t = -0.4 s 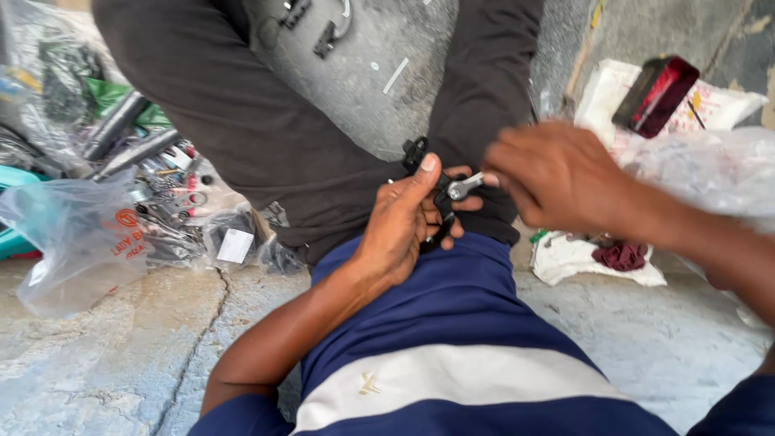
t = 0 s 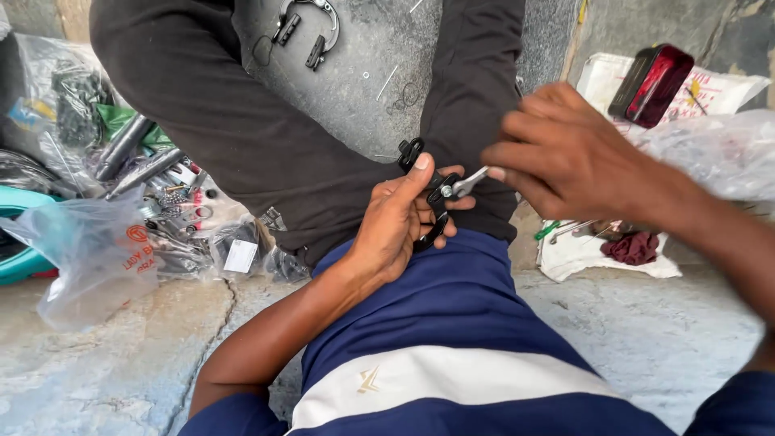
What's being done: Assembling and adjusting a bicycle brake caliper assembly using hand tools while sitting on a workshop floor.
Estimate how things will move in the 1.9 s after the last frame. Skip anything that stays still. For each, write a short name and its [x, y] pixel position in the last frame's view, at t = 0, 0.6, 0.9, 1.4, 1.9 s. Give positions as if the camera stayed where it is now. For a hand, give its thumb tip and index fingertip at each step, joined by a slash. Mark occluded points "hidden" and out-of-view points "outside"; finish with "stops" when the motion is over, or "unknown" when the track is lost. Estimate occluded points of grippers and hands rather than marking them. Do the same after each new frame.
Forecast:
small silver wrench: [482, 174] [471, 185] [488, 170] [458, 173] [485, 164]
left hand: [420, 156]/[463, 174] [421, 152]/[461, 167] [436, 147]/[470, 177] [432, 156]/[456, 185] [418, 148]/[451, 185]
right hand: [498, 176]/[493, 161] [474, 186]/[483, 186] [491, 176]/[504, 158] [476, 191]/[476, 159] [484, 171]/[497, 157]

